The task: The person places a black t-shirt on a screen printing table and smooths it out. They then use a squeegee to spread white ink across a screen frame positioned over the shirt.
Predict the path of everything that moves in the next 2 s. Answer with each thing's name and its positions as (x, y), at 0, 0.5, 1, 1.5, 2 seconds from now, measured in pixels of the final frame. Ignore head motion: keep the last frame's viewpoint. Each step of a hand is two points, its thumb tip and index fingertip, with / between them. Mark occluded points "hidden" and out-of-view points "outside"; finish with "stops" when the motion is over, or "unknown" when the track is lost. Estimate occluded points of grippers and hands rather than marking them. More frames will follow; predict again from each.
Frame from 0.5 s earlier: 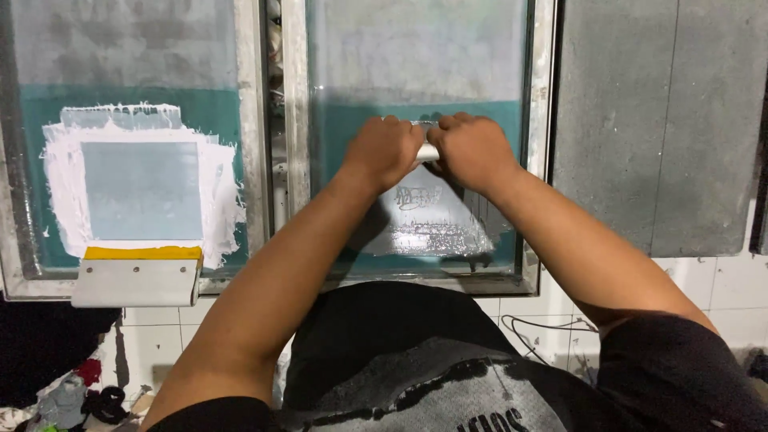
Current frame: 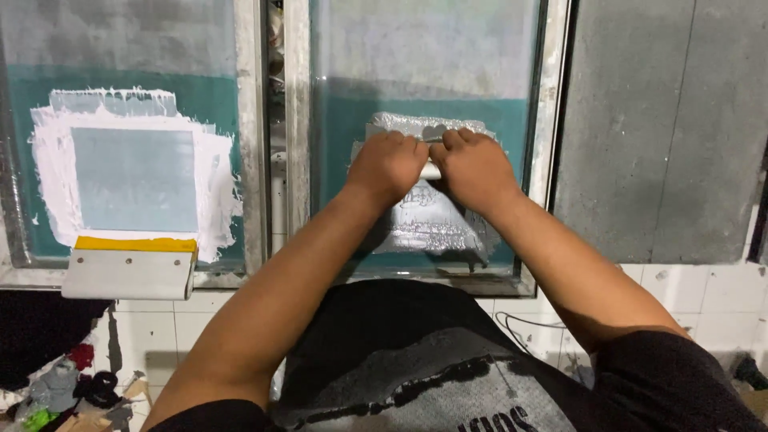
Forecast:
metal-handled squeegee: (430, 167) (431, 162) (427, 205) (426, 254) (409, 242)
left hand: (413, 157)/(411, 159) (413, 149)/(412, 154) (407, 193)/(408, 200) (407, 241)/(408, 250) (402, 261)/(367, 246)
right hand: (438, 161)/(447, 165) (438, 169)/(448, 160) (437, 206)/(445, 203) (439, 246)/(446, 254) (438, 259)/(440, 241)

